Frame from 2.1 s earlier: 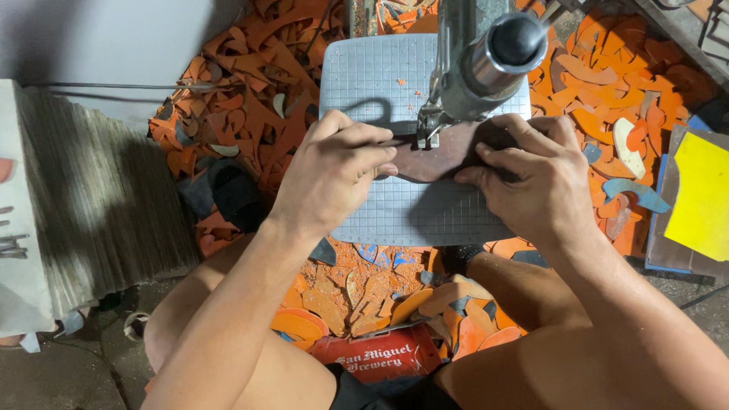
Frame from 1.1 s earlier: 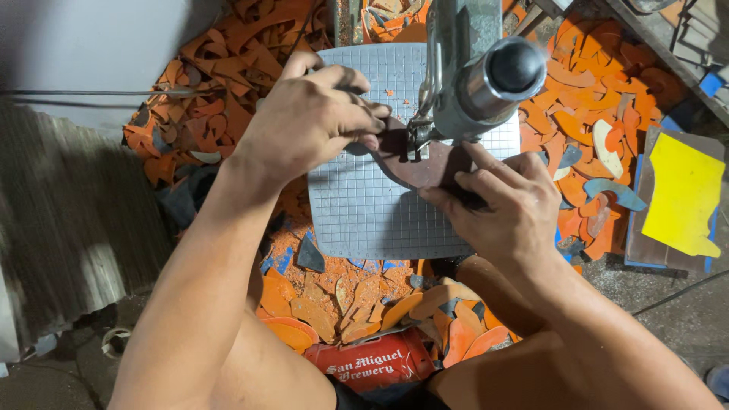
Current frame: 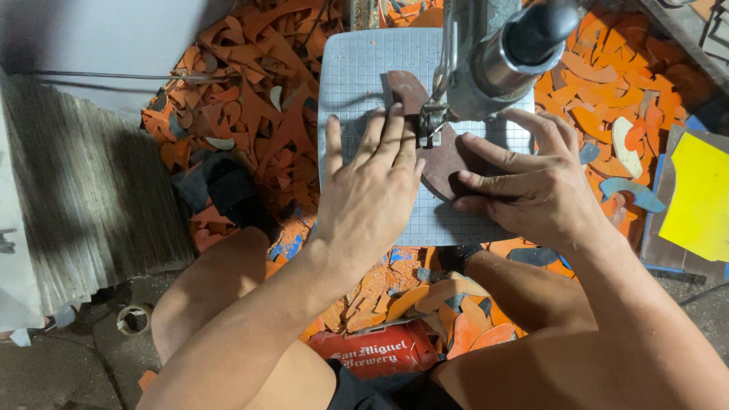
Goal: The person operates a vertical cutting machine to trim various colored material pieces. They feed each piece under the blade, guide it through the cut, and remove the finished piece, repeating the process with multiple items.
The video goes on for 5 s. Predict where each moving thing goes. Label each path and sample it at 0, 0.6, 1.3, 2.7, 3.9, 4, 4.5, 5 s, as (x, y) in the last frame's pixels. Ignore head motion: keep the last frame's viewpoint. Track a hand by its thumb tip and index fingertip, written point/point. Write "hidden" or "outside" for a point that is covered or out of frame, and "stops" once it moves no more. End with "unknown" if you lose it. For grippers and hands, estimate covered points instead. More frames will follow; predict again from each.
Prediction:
dark brown curved piece: (435, 150) (428, 153) (425, 154) (430, 148) (430, 142) (430, 142) (427, 128) (423, 120)
left hand: (420, 166)/(405, 132) (409, 145)/(408, 113) (400, 129)/(419, 120) (434, 186)/(405, 149) (422, 164)/(411, 131) (423, 164)/(410, 131) (418, 155)/(411, 129) (418, 152)/(414, 131)
right hand: (467, 210)/(463, 179) (430, 213)/(441, 180) (408, 201)/(426, 169) (468, 167)/(455, 128) (457, 157)/(460, 122) (457, 156)/(460, 121) (458, 151)/(462, 121) (456, 147)/(473, 125)

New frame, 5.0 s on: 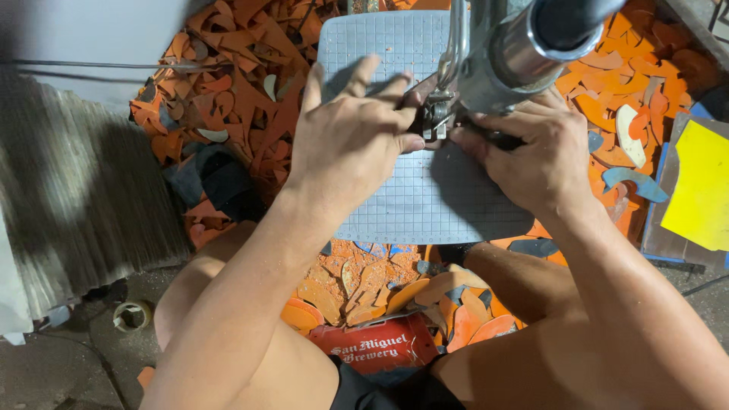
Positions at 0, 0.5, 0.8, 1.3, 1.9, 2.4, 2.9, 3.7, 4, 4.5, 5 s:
dark brown curved piece: (424, 108) (423, 106) (420, 100) (420, 94) (426, 69) (378, 96) (259, 220) hidden hidden hidden hidden
orange curved piece: hidden hidden hidden hidden hidden hidden hidden hidden (385, 283) (432, 311) (455, 173)
left hand: (419, 142)/(414, 120) (412, 133)/(404, 137) (411, 121)/(407, 136) (413, 114)/(418, 115) (403, 80)/(415, 59) (344, 139)/(326, 129) (237, 230)/(225, 233) (369, 273)/(364, 262) (376, 282)/(379, 258) (467, 334)/(433, 250) (410, 220)/(410, 184)
right hand: (458, 137)/(477, 114) (461, 135)/(475, 117) (468, 131)/(481, 112) (472, 127)/(472, 116) (468, 126)/(476, 105) (555, 112)/(571, 90) (624, 103)/(633, 91) (629, 141)/(640, 134) (607, 144)/(615, 133) (479, 292)/(459, 275) (500, 192)/(513, 139)

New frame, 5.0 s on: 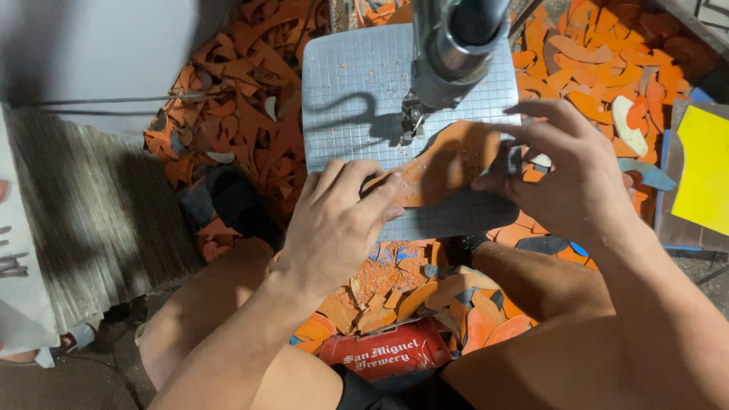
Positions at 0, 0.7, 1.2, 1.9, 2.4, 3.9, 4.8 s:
orange curved piece: (442, 166) (436, 153) (432, 149) (428, 146) (418, 145) (427, 141) (425, 143)
left hand: (401, 214)/(398, 179) (402, 189)/(398, 154) (396, 177)/(395, 148) (377, 152)/(384, 145) (369, 126)/(373, 118) (422, 160)/(382, 93) (403, 144)/(386, 84)
right hand: (488, 184)/(496, 130) (486, 164)/(482, 128) (494, 163)/(483, 131) (475, 174)/(482, 149) (431, 178)/(467, 171) (456, 201)/(462, 168) (434, 205)/(447, 176)

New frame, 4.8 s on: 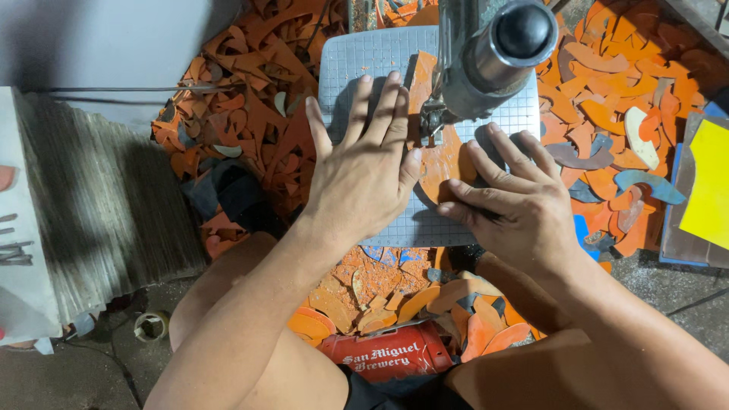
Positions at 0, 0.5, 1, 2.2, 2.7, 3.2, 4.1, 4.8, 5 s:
orange curved piece: (435, 148) (432, 148) (432, 151) (439, 145) (437, 143) (433, 135) (436, 124) (428, 108) (426, 102)
left hand: (414, 148)/(398, 88) (407, 139)/(402, 85) (406, 129)/(414, 82) (441, 187)/(416, 135) (431, 181)/(415, 128) (419, 171)/(406, 134) (412, 153)/(409, 130) (408, 137)/(414, 129) (402, 131)/(409, 141)
right hand: (443, 210)/(457, 182) (430, 205)/(446, 178) (421, 202)/(437, 175) (464, 170)/(474, 121) (457, 167)/(482, 113) (451, 160)/(479, 114) (455, 148)/(478, 114) (450, 142)/(474, 105) (451, 140)/(477, 112)

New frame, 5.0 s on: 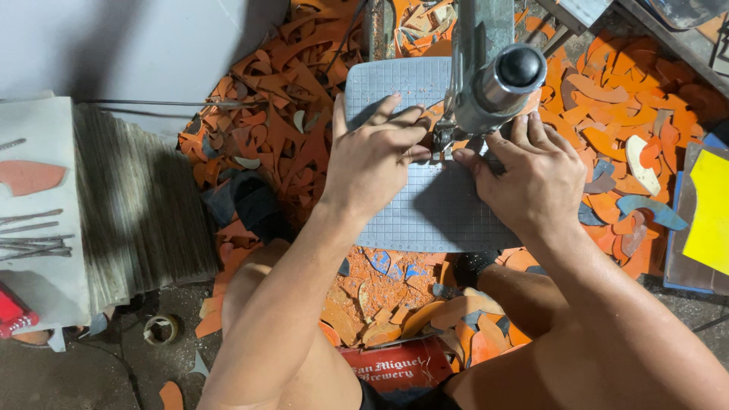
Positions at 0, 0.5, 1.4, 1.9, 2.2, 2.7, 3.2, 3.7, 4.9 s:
cream curved piece: hidden hidden hidden (367, 285) (382, 292) (422, 309) (472, 183) (463, 174) (467, 172)
left hand: (417, 145)/(422, 154) (408, 130)/(424, 149) (305, 226)/(303, 217) (379, 289)/(358, 291) (383, 293)/(377, 290) (412, 316)/(416, 304) (461, 238)/(466, 196) (431, 213)/(431, 184) (435, 212)/(430, 174)
right hand: (462, 154)/(487, 129) (462, 150)/(488, 137) (633, 180)/(635, 170) (623, 183)/(635, 176) (613, 171)/(629, 166) (614, 157)/(636, 148) (524, 225)/(506, 187) (518, 188)/(505, 155) (509, 184)/(510, 156)

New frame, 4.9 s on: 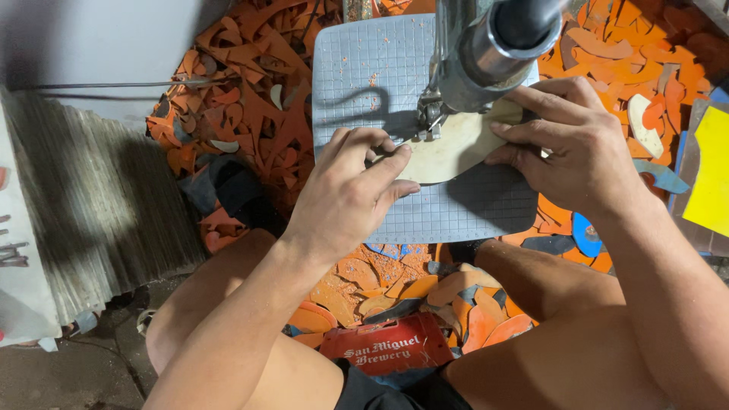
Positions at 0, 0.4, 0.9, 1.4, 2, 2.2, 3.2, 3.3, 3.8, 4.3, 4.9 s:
cream curved piece: (450, 148) (449, 146) (448, 147) (443, 147) (437, 152) (438, 149) (439, 144) (439, 144) (436, 145) (436, 142) (434, 136)
left hand: (415, 194)/(409, 153) (415, 191)/(408, 150) (407, 175)/(405, 146) (392, 163)/(394, 156) (377, 118)/(385, 128) (380, 118)/(388, 115) (429, 163)/(394, 115) (425, 160)/(394, 111) (408, 141)/(392, 94) (411, 129)/(414, 79) (419, 123)/(401, 88)
right hand: (497, 158)/(497, 127) (496, 154)/(494, 125) (505, 156)/(497, 130) (490, 167)/(494, 140) (453, 182)/(475, 162) (452, 182)/(475, 163) (486, 205)/(481, 182) (479, 207)/(475, 182) (440, 208)/(451, 184) (424, 197)/(438, 172) (454, 188)/(453, 155)

